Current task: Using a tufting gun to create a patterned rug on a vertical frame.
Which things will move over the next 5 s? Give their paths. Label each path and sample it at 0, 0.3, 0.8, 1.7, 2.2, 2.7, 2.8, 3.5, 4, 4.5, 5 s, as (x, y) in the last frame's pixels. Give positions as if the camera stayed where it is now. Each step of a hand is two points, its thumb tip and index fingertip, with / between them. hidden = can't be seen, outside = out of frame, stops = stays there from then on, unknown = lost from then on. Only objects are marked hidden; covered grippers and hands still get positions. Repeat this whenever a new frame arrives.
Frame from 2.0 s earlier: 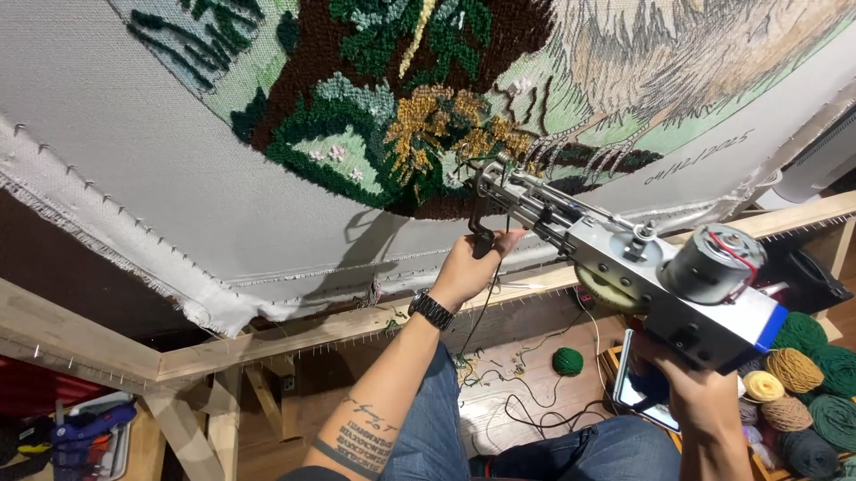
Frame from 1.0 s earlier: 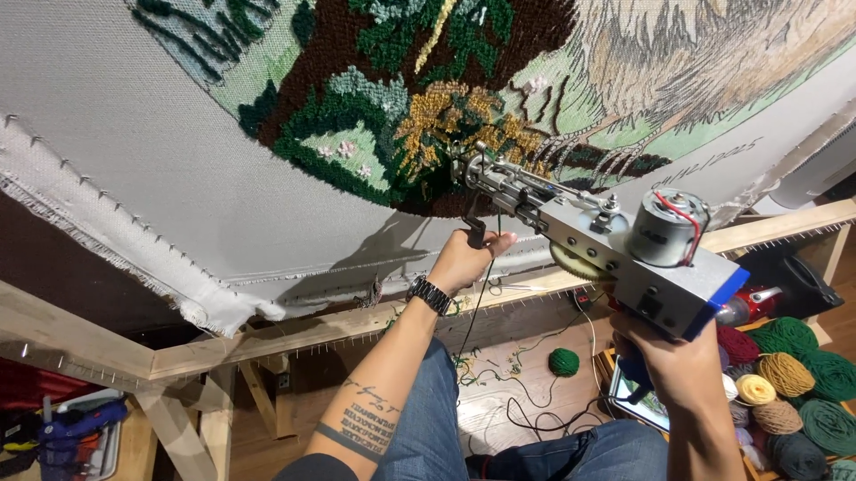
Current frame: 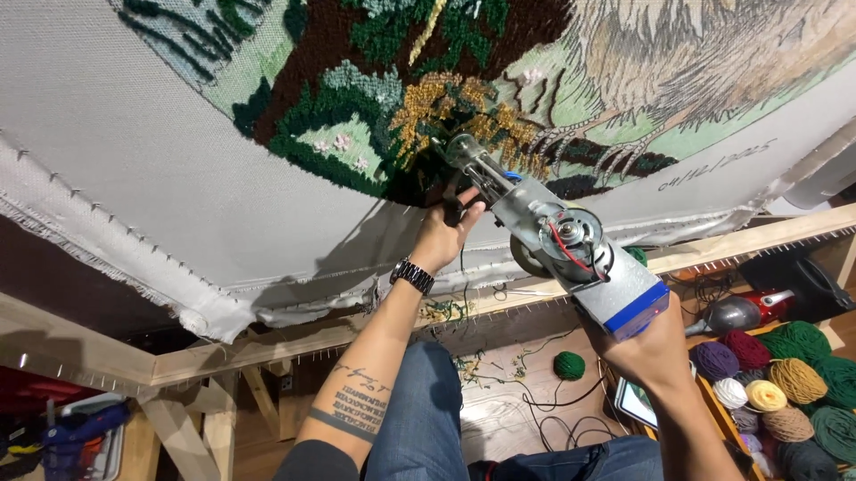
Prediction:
silver and blue tufting gun: (562, 243) (568, 246) (665, 286) (605, 253) (562, 246) (562, 246) (561, 246) (663, 295) (626, 294) (604, 286) (562, 261)
left hand: (482, 209)/(477, 192) (482, 215)/(472, 197) (535, 239)/(521, 240) (516, 247)/(503, 236) (502, 220)/(498, 213) (492, 217)/(486, 208) (489, 214)/(487, 208) (530, 244)/(535, 251) (504, 278)/(508, 293) (512, 285)/(504, 290) (494, 248)/(476, 230)
right hand: (591, 310)/(610, 272) (589, 320)/(610, 277) (648, 364)/(674, 328) (608, 335)/(623, 323) (570, 320)/(590, 299) (571, 321)/(587, 285) (571, 320)/(586, 282) (654, 375)/(673, 377) (627, 375)/(641, 346) (611, 361)/(612, 341) (561, 335)/(581, 320)

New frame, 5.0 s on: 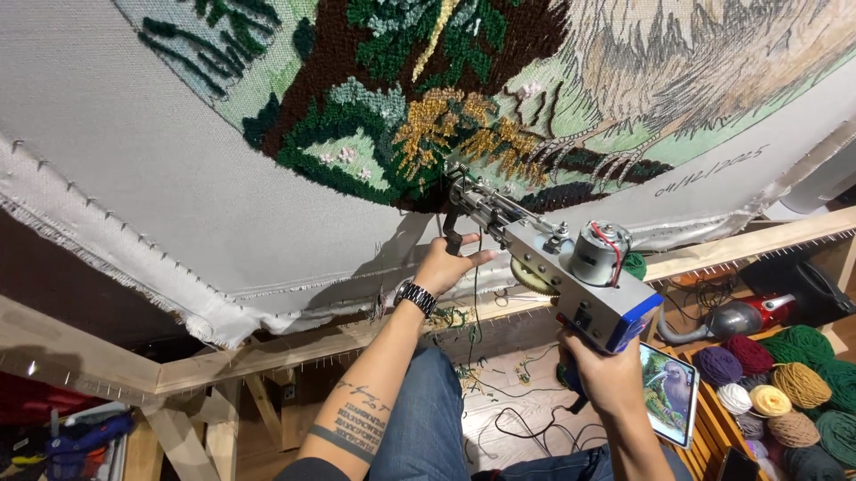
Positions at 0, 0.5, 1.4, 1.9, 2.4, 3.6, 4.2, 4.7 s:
silver and blue tufting gun: (562, 265) (564, 260) (570, 249) (592, 265) (644, 298) (574, 278) (564, 260) (567, 256)
left hand: (494, 252)/(476, 236) (486, 246)/(472, 232) (486, 228)/(476, 217) (500, 237)/(482, 211) (523, 250)/(533, 252) (504, 256)/(485, 248) (491, 239)/(481, 231) (492, 233)/(481, 226)
right hand: (562, 337)/(581, 323) (566, 330)/(564, 331) (571, 320)/(578, 311) (590, 342)/(597, 341) (637, 374)/(629, 368) (575, 349)/(581, 339) (568, 330)/(574, 323) (564, 326)/(558, 314)

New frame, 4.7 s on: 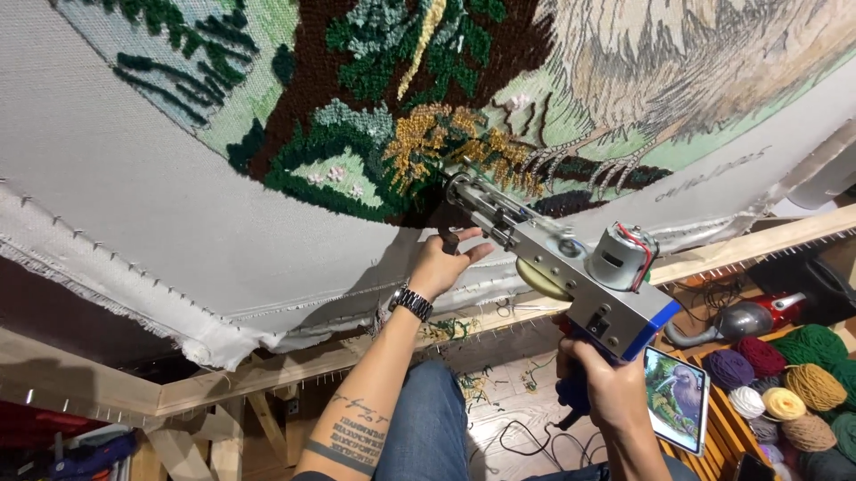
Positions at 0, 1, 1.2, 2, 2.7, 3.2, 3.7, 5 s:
silver and blue tufting gun: (568, 267) (634, 309) (663, 327) (657, 325) (621, 315) (599, 299) (568, 284) (564, 269)
left hand: (491, 245)/(480, 236) (524, 283)/(525, 266) (559, 287)/(563, 295) (538, 312)/(545, 315) (534, 302)/(519, 283) (522, 284)/(507, 269) (504, 267)/(490, 253) (492, 249)/(484, 239)
right hand: (567, 341)/(560, 327) (635, 394)/(640, 393) (686, 432)/(670, 418) (667, 441)/(666, 426) (627, 397)/(637, 402) (603, 373)/(608, 376) (572, 365)/(582, 364) (570, 348)/(573, 345)

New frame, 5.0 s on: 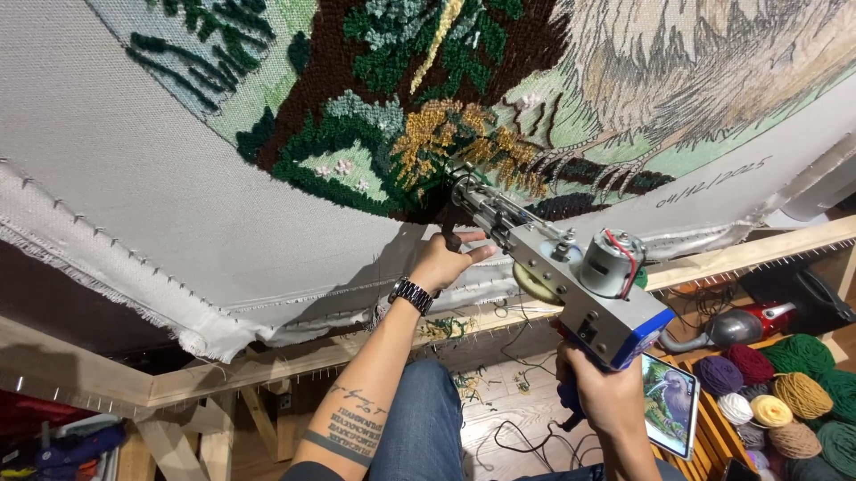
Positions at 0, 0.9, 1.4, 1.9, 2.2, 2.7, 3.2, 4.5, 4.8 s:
silver and blue tufting gun: (566, 271) (574, 261) (590, 269) (664, 308) (678, 310) (662, 314) (645, 323) (554, 291) (560, 287)
left hand: (494, 248)/(485, 238) (497, 235)/(487, 224) (508, 241)/(484, 214) (550, 260)/(546, 263) (449, 205)/(474, 218) (461, 206)/(470, 214) (491, 282)/(491, 259) (469, 246)/(475, 252) (463, 251)/(450, 273)
right hand: (570, 349)/(572, 347) (575, 340)/(578, 336) (588, 350)/(597, 355) (660, 391)/(665, 407) (673, 394)/(660, 377) (657, 397)/(665, 410) (647, 405)/(656, 415) (548, 362)/(559, 355) (547, 361)/(534, 343)

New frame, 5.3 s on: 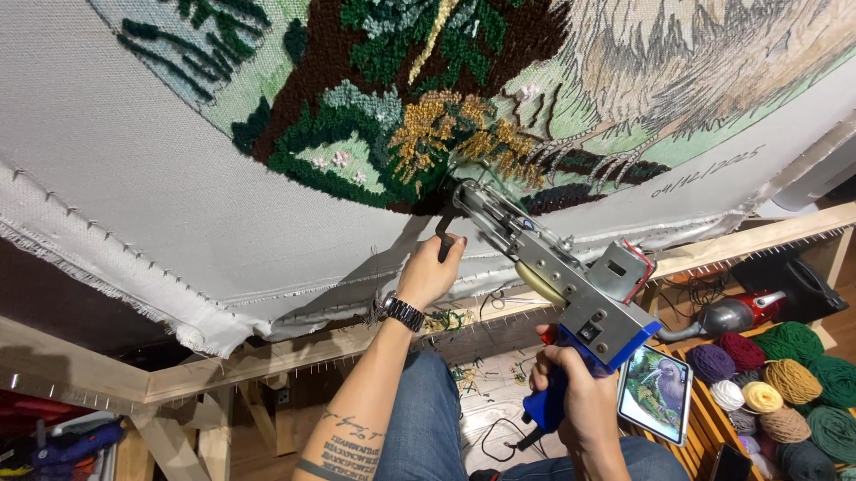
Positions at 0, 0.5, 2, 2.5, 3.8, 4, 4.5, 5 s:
silver and blue tufting gun: (562, 277) (578, 293) (628, 323) (629, 323) (614, 308) (608, 302) (590, 286) (556, 275)
left hand: (460, 240)/(457, 257) (489, 257)/(478, 226) (473, 282)/(467, 251) (528, 292)/(523, 287) (517, 287)/(512, 289) (515, 280)/(512, 283) (510, 264)/(502, 264) (487, 242)/(481, 243)
right hand: (549, 347)/(534, 332) (570, 364)/(573, 355) (631, 405)/(645, 394) (630, 406)/(642, 404) (619, 389)/(623, 384) (613, 379)/(607, 369) (591, 362)/(598, 359) (551, 343)/(563, 339)

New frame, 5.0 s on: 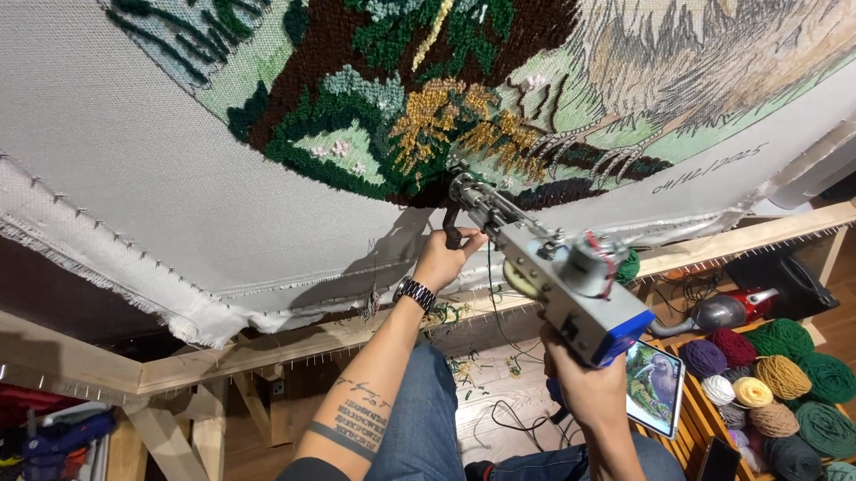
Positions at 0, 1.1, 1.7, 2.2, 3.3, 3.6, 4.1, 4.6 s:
silver and blue tufting gun: (554, 270) (570, 268) (569, 259) (637, 302) (639, 305) (646, 306) (628, 307) (633, 307)
left hand: (485, 236)/(479, 236) (490, 236)/(481, 234) (493, 230)/(482, 221) (524, 274)/(530, 247) (494, 241)/(497, 226) (454, 182)/(464, 186) (455, 238)/(459, 227) (449, 192)/(446, 193)
right hand: (548, 338)/(559, 334) (555, 337)/(557, 360) (557, 326)/(556, 329) (627, 381)/(631, 382) (636, 380)/(638, 380) (643, 381)/(645, 394) (619, 379)/(628, 392) (626, 381)/(636, 383)

